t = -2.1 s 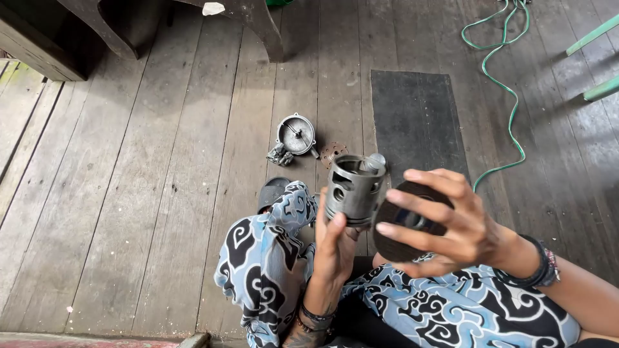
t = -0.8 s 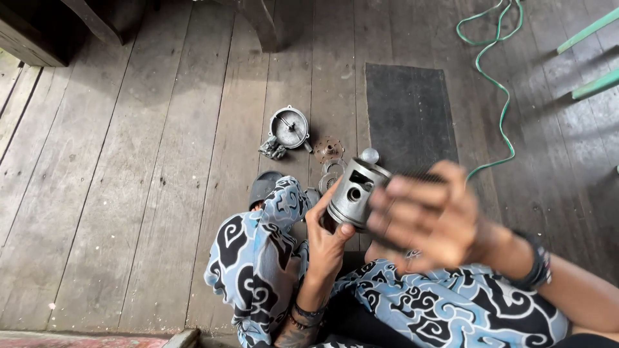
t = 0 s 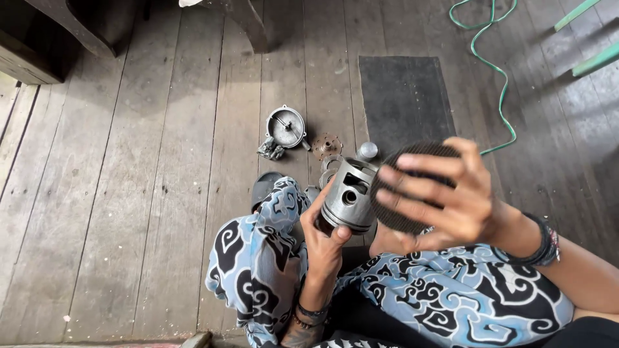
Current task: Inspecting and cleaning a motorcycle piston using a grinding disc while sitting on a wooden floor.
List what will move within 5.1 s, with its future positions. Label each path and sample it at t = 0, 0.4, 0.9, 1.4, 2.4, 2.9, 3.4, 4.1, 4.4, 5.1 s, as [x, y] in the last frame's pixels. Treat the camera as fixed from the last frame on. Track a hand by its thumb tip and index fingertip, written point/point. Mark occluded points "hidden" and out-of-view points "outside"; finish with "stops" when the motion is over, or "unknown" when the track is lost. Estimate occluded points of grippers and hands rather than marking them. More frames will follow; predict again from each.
large silver piston: [352, 195] [355, 196] [356, 196] [349, 197] [367, 200] [406, 202] [387, 192] [360, 212] [351, 221] [341, 214]
black grinding disc: [419, 189] [410, 203] [428, 176] [490, 145] [439, 193] [440, 184] [441, 176] [416, 197] [420, 217] [419, 222]
left hand: [350, 230]/[343, 176] [361, 235]/[345, 175] [362, 231]/[341, 173] [355, 242]/[335, 168] [374, 234]/[337, 184] [395, 216]/[396, 179] [369, 206]/[375, 169] [337, 231]/[358, 184] [342, 249]/[347, 193] [337, 233]/[334, 189]
right hand: [390, 223]/[379, 195] [377, 237]/[371, 212] [396, 217]/[388, 184] [465, 203]/[490, 130] [443, 256]/[426, 185] unknown

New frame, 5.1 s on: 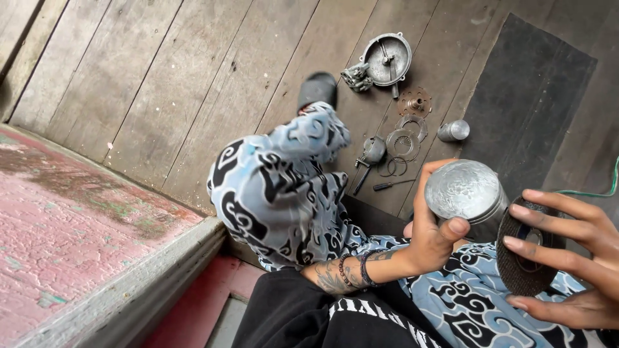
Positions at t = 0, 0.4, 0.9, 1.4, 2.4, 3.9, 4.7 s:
large silver piston: [467, 199] [472, 193] [468, 191] [472, 192] [465, 217] [434, 174] [452, 202]
black grinding disc: [532, 244] [536, 241] [530, 236] [534, 238] [522, 259] [539, 236] [551, 242]
left hand: [465, 222]/[460, 165] [475, 217]/[463, 161] [470, 216]/[457, 159] [471, 214]/[464, 161] [444, 240]/[469, 182] [399, 177]/[443, 169] [426, 220]/[460, 165]
right hand: [512, 303]/[511, 245] [518, 301]/[519, 239] [515, 298]/[514, 234] [516, 293]/[513, 234] [504, 303]/[483, 268] [501, 292]/[496, 246] [506, 299]/[509, 246]

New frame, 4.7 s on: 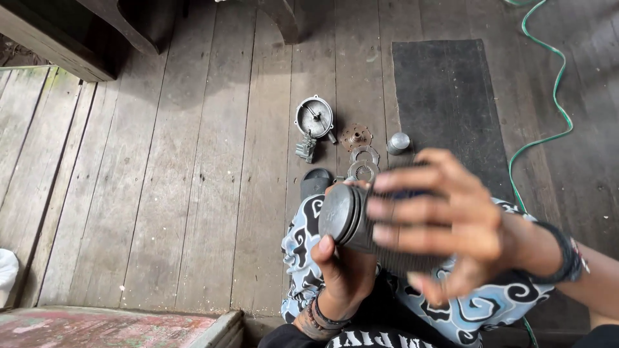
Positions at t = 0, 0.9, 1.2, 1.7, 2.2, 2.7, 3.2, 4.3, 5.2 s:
large silver piston: [347, 217] [347, 216] [349, 212] [347, 216] [349, 217] [344, 216] [337, 206] [334, 214] [341, 214]
black grinding disc: [411, 218] [404, 245] [401, 243] [407, 238] [410, 241] [407, 232] [396, 213] [399, 235] [417, 235]
left hand: [325, 240]/[347, 186] [325, 241]/[346, 184] [326, 234]/[353, 181] [326, 242]/[347, 183] [329, 246]/[350, 187] [323, 243]/[346, 188] [317, 222]/[351, 177] [315, 239]/[339, 185] [329, 240]/[343, 180]
right hand: [408, 277]/[378, 235] [397, 294]/[368, 271] [396, 292]/[367, 265] [399, 291]/[372, 264] [402, 289]/[375, 264] [401, 289]/[376, 251] [386, 260]/[365, 226] [393, 283]/[366, 254] [401, 280]/[377, 257]

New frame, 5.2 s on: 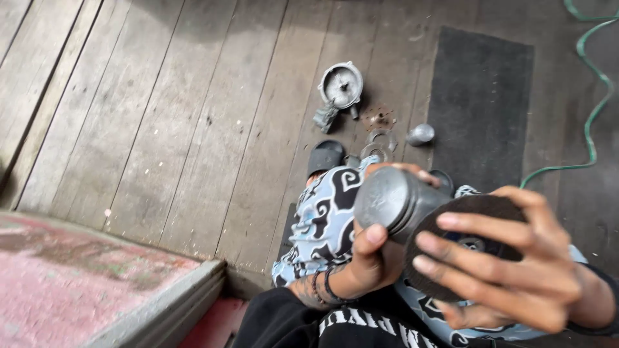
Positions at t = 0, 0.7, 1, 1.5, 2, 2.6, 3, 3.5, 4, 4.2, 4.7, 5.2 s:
large silver piston: [397, 206] [409, 205] [408, 209] [407, 206] [407, 203] [407, 209] [401, 215] [396, 215] [402, 201] [405, 194] stops
black grinding disc: [469, 247] [501, 224] [491, 242] [503, 213] [501, 220] [505, 220] [483, 252] [487, 234] [490, 209] [488, 219] [497, 222] [505, 222]
left hand: [382, 231]/[404, 169] [394, 229]/[413, 172] [391, 236]/[410, 175] [391, 229]/[413, 173] [390, 227]/[415, 171] [390, 233]/[414, 175] [380, 240]/[407, 178] [373, 240]/[398, 175] [380, 218]/[409, 165] [382, 212]/[403, 158] stops
right hand: [436, 287]/[419, 260] [468, 289]/[455, 240] [453, 299]/[441, 260] [470, 276]/[461, 227] [469, 283]/[456, 235] [474, 282]/[463, 234] [451, 309]/[434, 279] [455, 289]/[442, 252] [450, 258]/[442, 225] [449, 253]/[433, 233] [455, 251]/[441, 236] [460, 257]/[450, 236]

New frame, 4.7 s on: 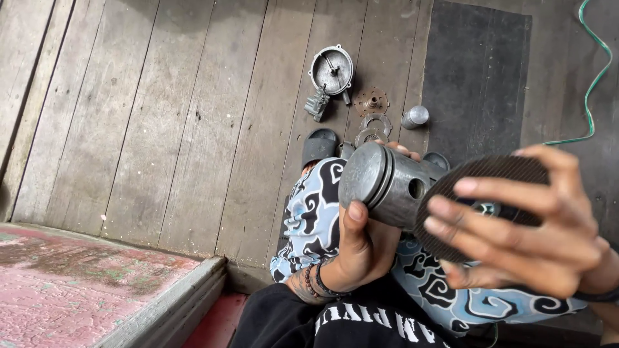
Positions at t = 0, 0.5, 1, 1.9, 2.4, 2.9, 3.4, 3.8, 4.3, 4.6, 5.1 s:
large silver piston: [389, 187] [390, 189] [387, 194] [387, 187] [389, 186] [395, 182] [393, 178] [401, 179] [399, 177] stops
black grinding disc: [484, 208] [492, 207] [488, 202] [457, 233] [453, 229] [458, 222] [480, 181] [453, 223] [456, 216] [486, 184] [489, 183]
left hand: [359, 209]/[382, 143] [360, 210]/[382, 146] [357, 216]/[384, 151] [363, 215]/[379, 145] [369, 216]/[385, 146] [380, 212]/[397, 146] [355, 193]/[386, 146] [366, 205]/[392, 145] [369, 203]/[386, 141] [379, 201]/[382, 144] [385, 203]/[391, 144]
right hand: [443, 240]/[427, 226] [448, 245]/[437, 225] [453, 256]/[443, 221] [430, 266]/[407, 252] [425, 262]/[402, 245] [425, 253]/[405, 241] [441, 237]/[436, 194] [420, 248]/[400, 241] [423, 243]/[401, 233] [435, 217]/[427, 197] [434, 220]/[429, 197]

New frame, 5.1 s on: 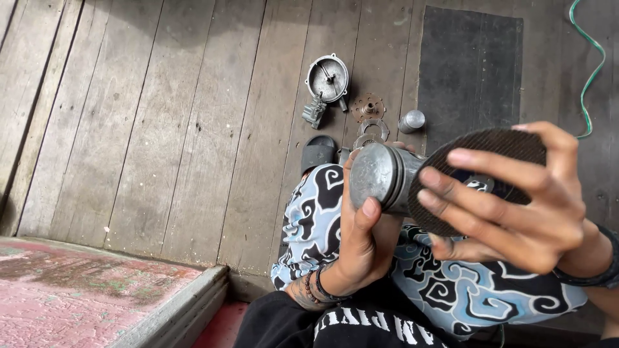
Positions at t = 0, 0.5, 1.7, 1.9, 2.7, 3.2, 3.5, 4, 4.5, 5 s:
large silver piston: [387, 179] [388, 175] [389, 176] [391, 180] [388, 187] [388, 191] [385, 197] [388, 191] [391, 191] [381, 211]
black grinding disc: [478, 182] [473, 184] [456, 215] [458, 224] [464, 226] [456, 235] [467, 221] [450, 229] [445, 230] [461, 232]
left hand: [375, 203]/[382, 146] [381, 196]/[377, 139] [355, 200]/[367, 139] [354, 201]/[370, 138] [350, 210]/[367, 143] [349, 213]/[368, 147] [356, 215]/[369, 154] [353, 210]/[364, 149] [358, 211]/[364, 149] [359, 227]/[373, 171]
right hand: [426, 219]/[419, 197] [430, 219]/[420, 197] [429, 246]/[411, 233] [422, 256]/[408, 238] [443, 270]/[421, 245] [434, 282]/[414, 256] [451, 280]/[428, 247] [422, 257]/[402, 249] [413, 244]/[395, 251] [442, 296]/[424, 260]

